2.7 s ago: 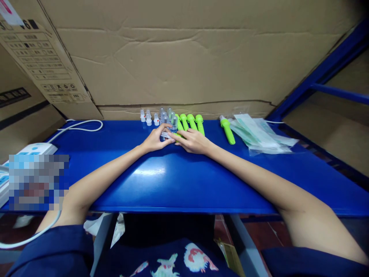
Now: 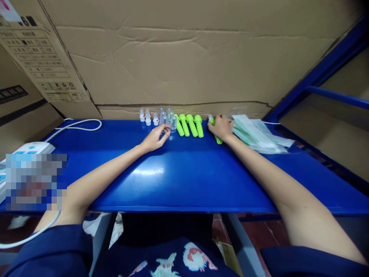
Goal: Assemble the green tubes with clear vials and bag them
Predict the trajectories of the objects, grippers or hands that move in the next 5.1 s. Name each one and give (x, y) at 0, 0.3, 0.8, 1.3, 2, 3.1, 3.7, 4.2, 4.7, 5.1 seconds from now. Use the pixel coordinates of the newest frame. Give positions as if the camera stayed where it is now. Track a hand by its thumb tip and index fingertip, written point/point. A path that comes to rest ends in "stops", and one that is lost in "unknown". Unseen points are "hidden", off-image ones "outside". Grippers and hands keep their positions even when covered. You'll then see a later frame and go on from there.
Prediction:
green plastic tube: (199, 126) (199, 126) (199, 126) (199, 125) (203, 130) (211, 139) (212, 138) (210, 129) (201, 129) (192, 136)
small clear vial with white base: (148, 119) (148, 119) (148, 119) (148, 119) (149, 121) (150, 120) (150, 120) (151, 120) (159, 123) (169, 132)
left hand: (170, 133)/(172, 129) (171, 133)/(172, 130) (145, 121)/(146, 111) (149, 124)/(148, 113) (151, 125)/(151, 115) (155, 124)/(153, 117) (155, 124)/(153, 117) (155, 124)/(154, 117) (162, 127)/(161, 117) (172, 137)/(172, 130)
right hand: (210, 122)/(214, 119) (211, 123)/(214, 119) (198, 123)/(199, 119) (197, 124)/(197, 126) (199, 126)/(202, 118) (197, 129)/(199, 125) (197, 129)/(200, 126) (197, 123)/(203, 120) (189, 124)/(191, 118) (179, 136)/(182, 127)

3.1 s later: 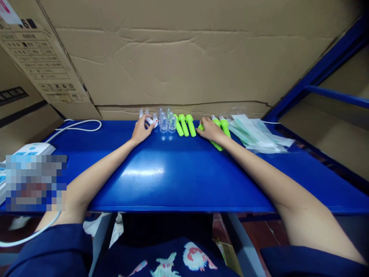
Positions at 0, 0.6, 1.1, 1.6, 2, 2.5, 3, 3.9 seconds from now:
green plastic tube: (211, 138) (211, 138) (209, 129) (200, 129) (192, 136) (192, 136) (193, 138) (193, 138)
small clear vial with white base: (149, 121) (150, 120) (151, 121) (158, 123) (169, 133) (168, 132) (170, 137) (169, 137)
left hand: (154, 124)/(153, 118) (154, 124)/(153, 117) (155, 124)/(154, 117) (161, 127)/(160, 118) (171, 137)/(172, 130) (171, 137)/(167, 130) (173, 142)/(168, 135) (174, 143)/(170, 135)
right hand: (197, 129)/(198, 125) (197, 129)/(200, 126) (197, 123)/(202, 120) (188, 124)/(190, 118) (178, 136)/(182, 127) (179, 137)/(180, 128) (175, 143)/(176, 134) (174, 142)/(176, 134)

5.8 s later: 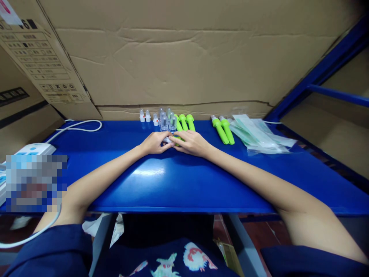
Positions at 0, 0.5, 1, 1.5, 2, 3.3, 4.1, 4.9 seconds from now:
green plastic tube: (188, 141) (189, 141) (205, 134) (213, 135) (213, 134) hidden (212, 132) (212, 132)
small clear vial with white base: (168, 140) (171, 136) (194, 112) (203, 120) (204, 119) hidden (202, 117) (202, 117)
left hand: (174, 144)/(172, 140) (167, 133)/(168, 126) (166, 133)/(169, 129) (168, 135)/(171, 132) (169, 135)/(171, 135) (170, 136)/(174, 132) (166, 135)/(169, 125) (166, 135)/(170, 127)
right hand: (173, 145)/(169, 139) (176, 141)/(173, 136) (194, 120)/(198, 116) (204, 122)/(207, 123) (205, 122)/(209, 122) (185, 124)/(185, 118) (180, 134)/(178, 128) (180, 134)/(181, 127)

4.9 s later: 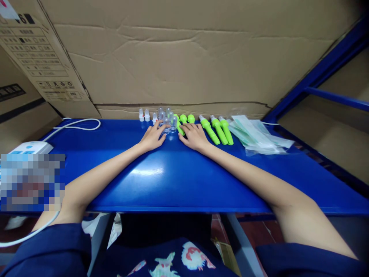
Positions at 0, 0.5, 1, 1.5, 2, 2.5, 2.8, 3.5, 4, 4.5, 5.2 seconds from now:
green plastic tube: (184, 122) (184, 122) (184, 122) (184, 122) (184, 122) (187, 130) (182, 137) (174, 145) (179, 136) (183, 132) (193, 111)
small clear vial with white base: (141, 115) (141, 115) (141, 115) (141, 115) (141, 115) (143, 117) (143, 120) (146, 123) (146, 124) (146, 121) (160, 122)
left hand: (165, 134)/(170, 126) (163, 127)/(164, 116) (143, 121)/(140, 112) (146, 122)/(146, 114) (146, 121)/(146, 116) (147, 122)/(145, 119) (146, 123)/(145, 119) (152, 125)/(148, 121) (154, 125)/(149, 123) (152, 123)/(149, 120) (166, 125)/(163, 119)
right hand: (180, 133)/(180, 126) (179, 133)/(181, 127) (179, 131)/(183, 129) (180, 131)/(182, 129) (179, 131)/(182, 129) (177, 139)/(182, 135) (176, 152)/(176, 143) (173, 150)/(172, 145) (174, 134)/(169, 130) (175, 134)/(175, 130) (200, 97)/(199, 108)

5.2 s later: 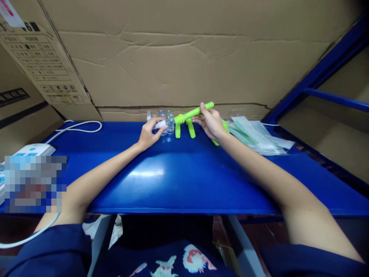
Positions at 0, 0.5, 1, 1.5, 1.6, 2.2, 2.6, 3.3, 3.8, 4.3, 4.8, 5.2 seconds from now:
green plastic tube: (193, 113) (188, 118) (183, 121) (181, 119) (180, 120) (181, 127) (182, 128) (183, 133) (183, 134) (183, 134) (183, 133) (181, 135)
small clear vial with white base: (160, 125) (164, 127) (161, 128) (159, 126) (159, 126) (160, 129) (160, 130) (164, 134) stops
left hand: (167, 127)/(164, 121) (170, 130)/(168, 124) (171, 132)/(168, 122) (168, 129)/(166, 121) (167, 129)/(166, 121) (171, 135)/(167, 122) (171, 134)/(168, 126) (174, 140)/(173, 130) stops
right hand: (199, 99)/(199, 110) (194, 106)/(195, 115) (190, 112)/(193, 117) (190, 117)/(190, 112) (185, 124)/(186, 115) (185, 130)/(187, 124) (182, 133)/(183, 124) (181, 136)/(180, 130) (180, 137)/(181, 131) (180, 137)/(181, 132) (178, 138)/(176, 127) (178, 141)/(164, 136)

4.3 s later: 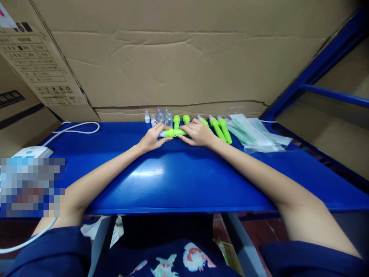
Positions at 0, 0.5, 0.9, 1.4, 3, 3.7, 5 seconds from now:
green plastic tube: (182, 133) (181, 132) (179, 134) (179, 142) (203, 132) stops
green plastic tube: (187, 123) (187, 123) (187, 123) (187, 123) (187, 123) (188, 125) (189, 132)
small clear vial with white base: (161, 134) (161, 133) (162, 134) (162, 137) (193, 118) stops
left hand: (172, 140)/(170, 130) (172, 139)/(171, 127) (172, 140)/(170, 129) (172, 148)/(170, 130) (171, 139)/(168, 124) (153, 128)/(153, 112) (157, 126)/(154, 114)
right hand: (178, 136)/(179, 131) (177, 137)/(174, 126) (177, 140)/(162, 136) (173, 146)/(161, 138) (196, 123)/(196, 121) (188, 126)/(187, 125) (187, 128)/(190, 121)

